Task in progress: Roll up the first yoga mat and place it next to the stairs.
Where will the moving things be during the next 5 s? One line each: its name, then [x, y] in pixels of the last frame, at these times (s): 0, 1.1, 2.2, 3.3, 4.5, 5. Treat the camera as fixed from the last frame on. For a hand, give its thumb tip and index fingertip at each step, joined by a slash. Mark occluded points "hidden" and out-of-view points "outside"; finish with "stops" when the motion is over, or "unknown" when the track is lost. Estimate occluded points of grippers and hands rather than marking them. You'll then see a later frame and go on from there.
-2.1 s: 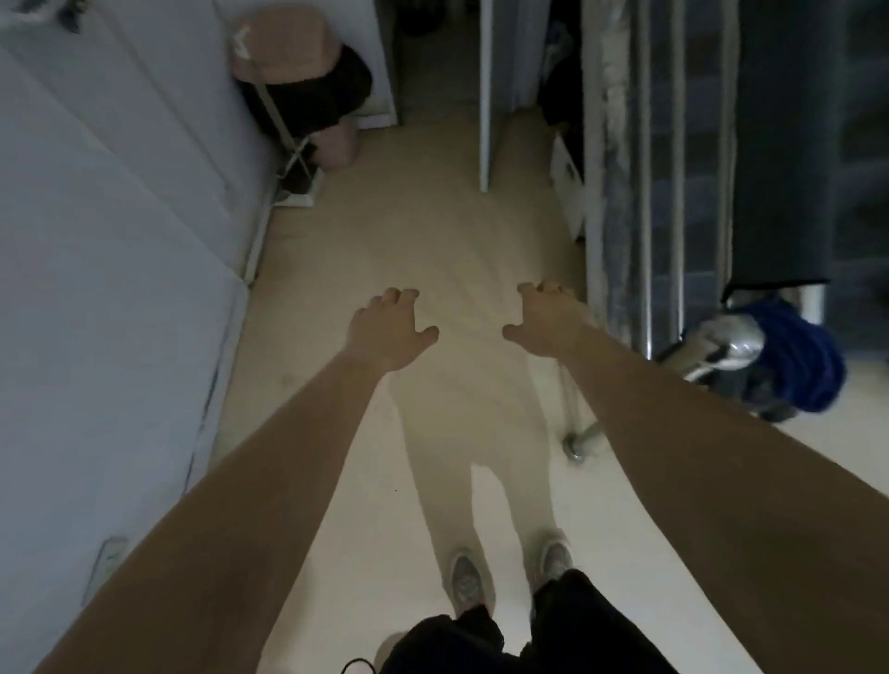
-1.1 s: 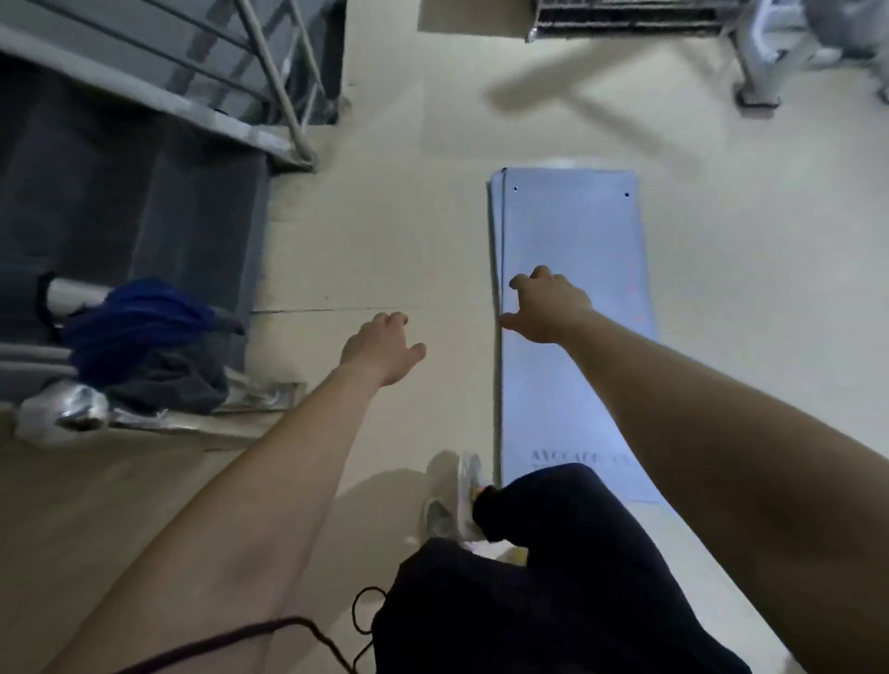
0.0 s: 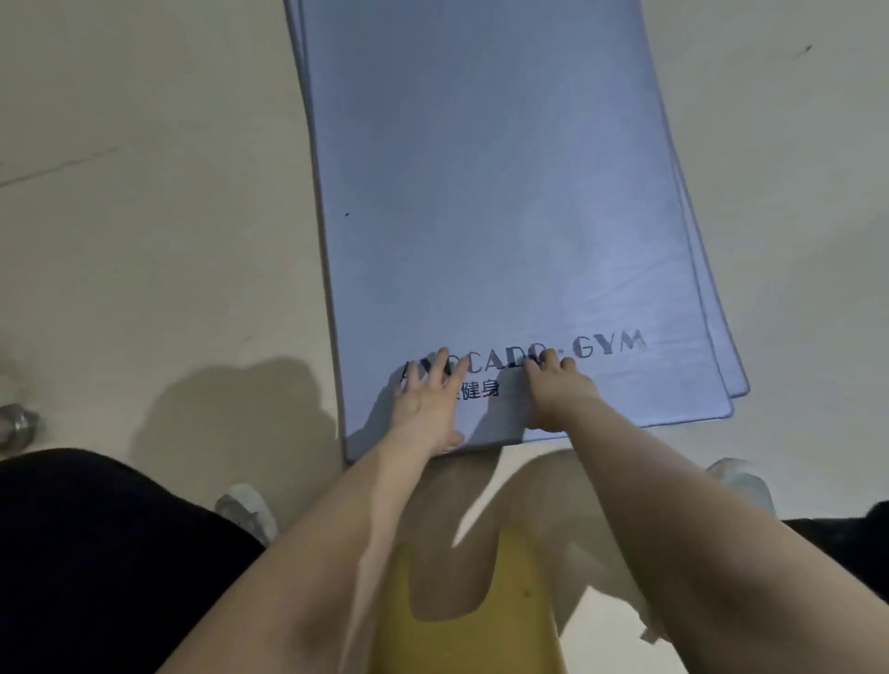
blue-grey yoga mat with black underside: [493, 181] [490, 228] [472, 212] [472, 204] [466, 193] [474, 220]
left hand: [462, 440]/[460, 358] [453, 389]/[435, 360] [438, 345]/[411, 336] [455, 361]/[421, 289] [435, 323]/[411, 238] [431, 380]/[444, 324]
right hand: [534, 414]/[533, 365] [537, 374]/[551, 345] [526, 387]/[539, 314] [519, 276]/[535, 277] [527, 330]/[523, 252] [532, 376]/[518, 316]

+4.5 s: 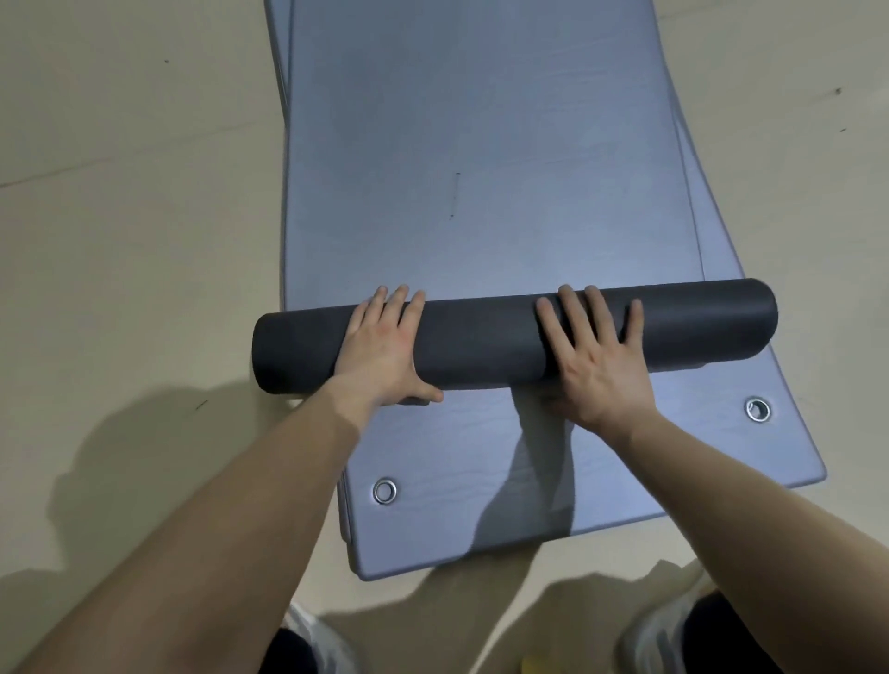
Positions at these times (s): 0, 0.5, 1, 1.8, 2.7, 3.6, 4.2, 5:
blue-grey yoga mat with black underside: [493, 236] [504, 267] [510, 264] [511, 303] [510, 290] [519, 273] [522, 326] [387, 318]
left hand: [444, 392]/[415, 286] [443, 474]/[456, 394] [471, 447]/[434, 341] [449, 467]/[457, 381] [453, 409]/[461, 313] [454, 349]/[454, 245] [451, 417]/[417, 307] [345, 314]/[277, 303]
right hand: [556, 401]/[552, 306] [573, 467]/[548, 385] [548, 408]/[571, 331] [591, 471]/[584, 356] [585, 405]/[567, 309] [582, 357]/[587, 254] [548, 392]/[573, 257] [390, 382]/[428, 306]

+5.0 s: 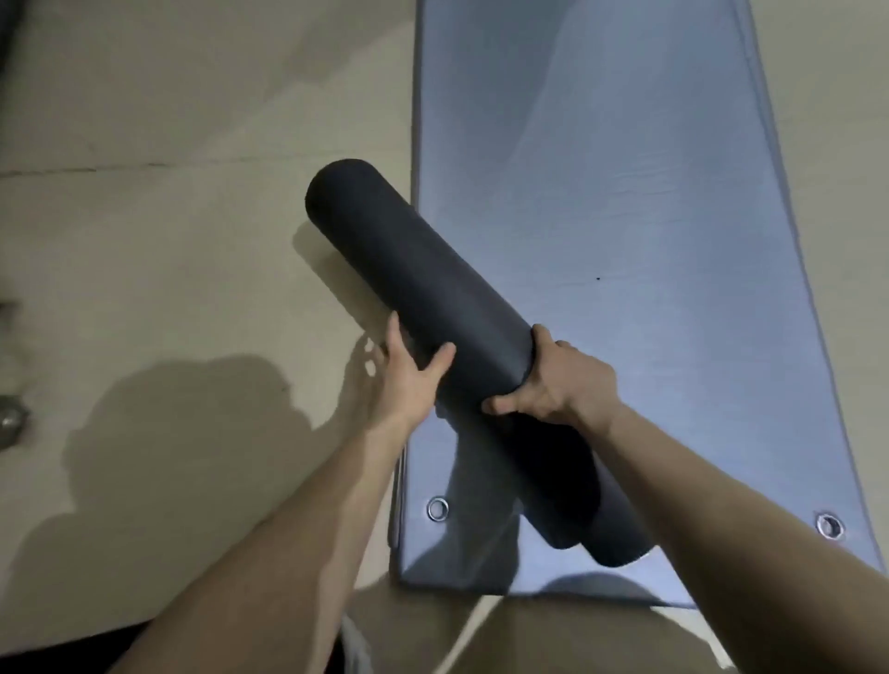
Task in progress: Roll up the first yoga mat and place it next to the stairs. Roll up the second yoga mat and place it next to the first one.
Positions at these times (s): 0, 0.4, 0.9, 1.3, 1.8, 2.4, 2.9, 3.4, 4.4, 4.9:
blue-grey yoga mat with black underside: [472, 347] [340, 398] [52, 429] outside [149, 512] stops
blue-grey yoga mat with black underside: [604, 208] [604, 208] [604, 208] [604, 208] [604, 208] [590, 313] [585, 281] [586, 302] [574, 260] [561, 267]
left hand: [455, 341]/[392, 316] [413, 376]/[362, 364] [180, 419]/[172, 408] outside [244, 439]/[226, 404] [541, 605]/[554, 522] [531, 472]/[531, 466] [547, 511]/[522, 467] [556, 435]/[545, 390] [522, 398]/[503, 375]
right hand: [484, 411]/[525, 349] [427, 404]/[457, 338] [163, 443]/[237, 415] outside/[68, 460] [364, 450]/[387, 423] [691, 603]/[665, 531] [693, 488]/[713, 492] [667, 514]/[679, 472] [647, 450]/[630, 404] [586, 488]/[620, 401]

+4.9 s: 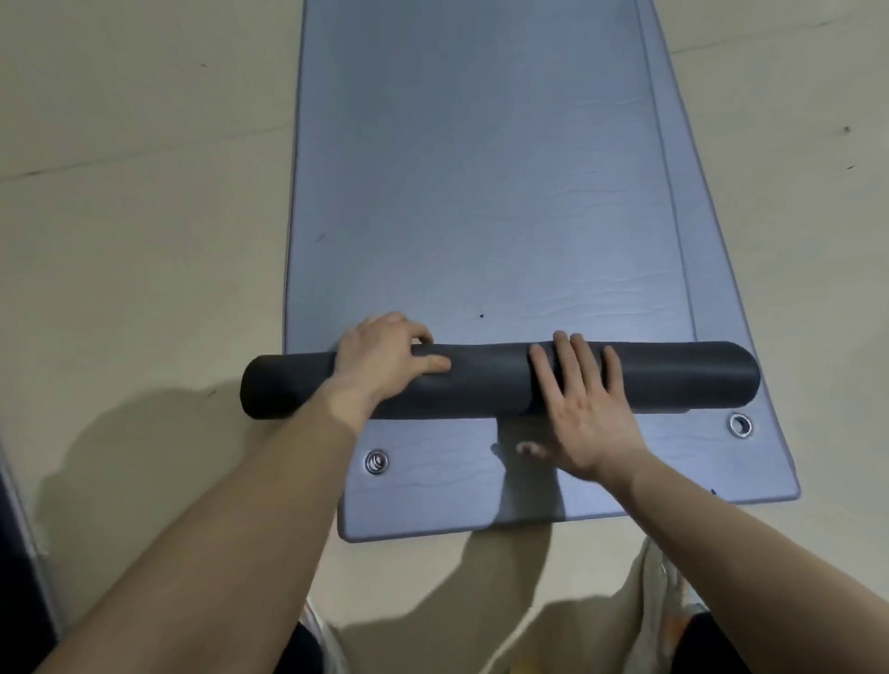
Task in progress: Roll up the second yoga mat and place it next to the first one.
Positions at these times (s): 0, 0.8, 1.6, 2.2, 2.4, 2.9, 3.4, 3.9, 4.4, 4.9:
blue-grey yoga mat with black underside: [489, 229] [478, 246] [472, 205] [474, 269] [474, 239] [473, 237] [483, 280] [471, 226] [495, 312] [488, 234]
left hand: [445, 362]/[425, 342] [422, 444]/[436, 380] [424, 358]/[406, 280] [424, 394]/[410, 347] [433, 406]/[399, 314] [418, 386]/[420, 297] [420, 408]/[394, 351] [418, 354]/[416, 268] [424, 402]/[419, 319] [447, 309]/[416, 208]
right hand: [522, 441]/[543, 349] [545, 429]/[536, 347] [563, 343]/[543, 276] [519, 474]/[531, 343] [499, 364]/[521, 269] [548, 377]/[532, 301] [507, 411]/[528, 298] [518, 344]/[518, 253] [509, 458]/[546, 331] [543, 335]/[542, 232]

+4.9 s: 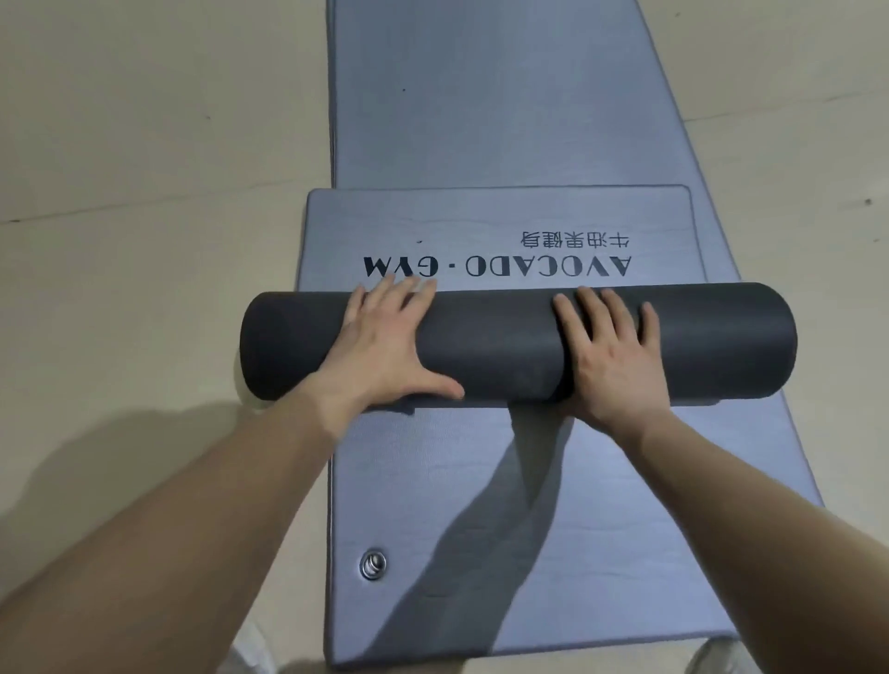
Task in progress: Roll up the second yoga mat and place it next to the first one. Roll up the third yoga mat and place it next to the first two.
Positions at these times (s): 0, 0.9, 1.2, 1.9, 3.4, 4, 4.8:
blue-grey yoga mat with black underside: [514, 320] [537, 453] [528, 389] [355, 497] outside stops
blue-grey yoga mat with black underside: [507, 139] [507, 139] [507, 139] [507, 139] [507, 139] [557, 316] [536, 301]
left hand: [462, 394]/[429, 278] [466, 528]/[423, 408] [431, 395]/[391, 346] [347, 521]/[287, 478] [334, 613]/[318, 553] [485, 672]/[495, 578] [493, 566]/[474, 496]
right hand: [565, 418]/[566, 307] [546, 507]/[556, 352] [560, 450]/[541, 313] [344, 558]/[397, 453] [440, 539]/[468, 480] [653, 659]/[610, 561] [644, 529]/[622, 465]

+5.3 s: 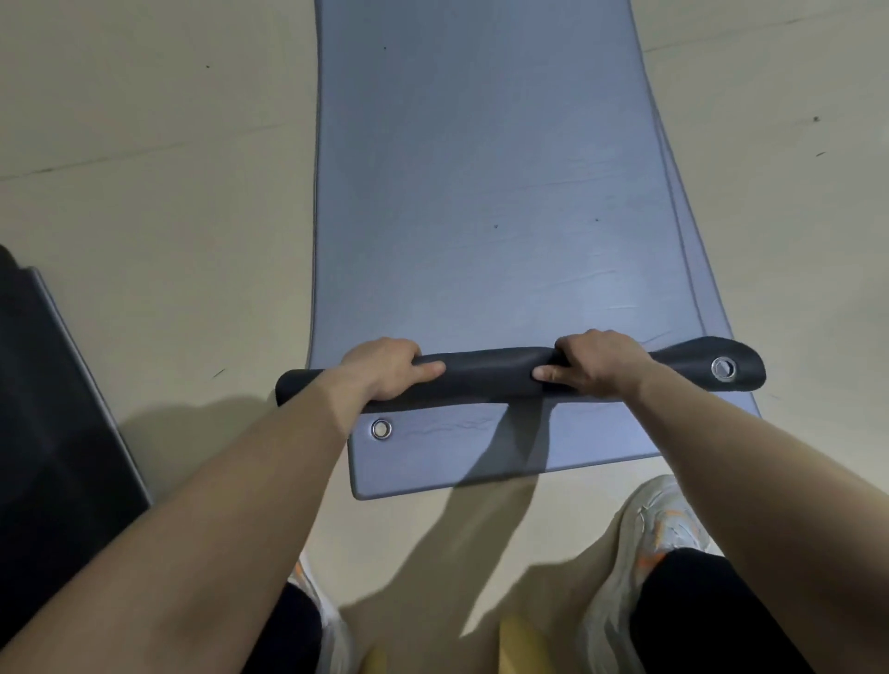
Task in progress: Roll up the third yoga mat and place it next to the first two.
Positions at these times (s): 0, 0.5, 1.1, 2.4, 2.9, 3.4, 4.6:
blue-grey yoga mat with black underside: [493, 208] [487, 202] [486, 201] [490, 237] [485, 190] [489, 266] [490, 311]
left hand: [440, 361]/[411, 367] [465, 366]/[450, 315] [430, 391]/[432, 342] [439, 396]/[443, 333] [442, 339]/[420, 243] [419, 435]/[430, 352] [434, 442]/[438, 360]
right hand: [534, 369]/[576, 368] [539, 389]/[542, 328] [525, 386]/[516, 323] [530, 429]/[529, 325] [550, 340]/[533, 255] [545, 423]/[527, 337] [511, 437]/[511, 355]

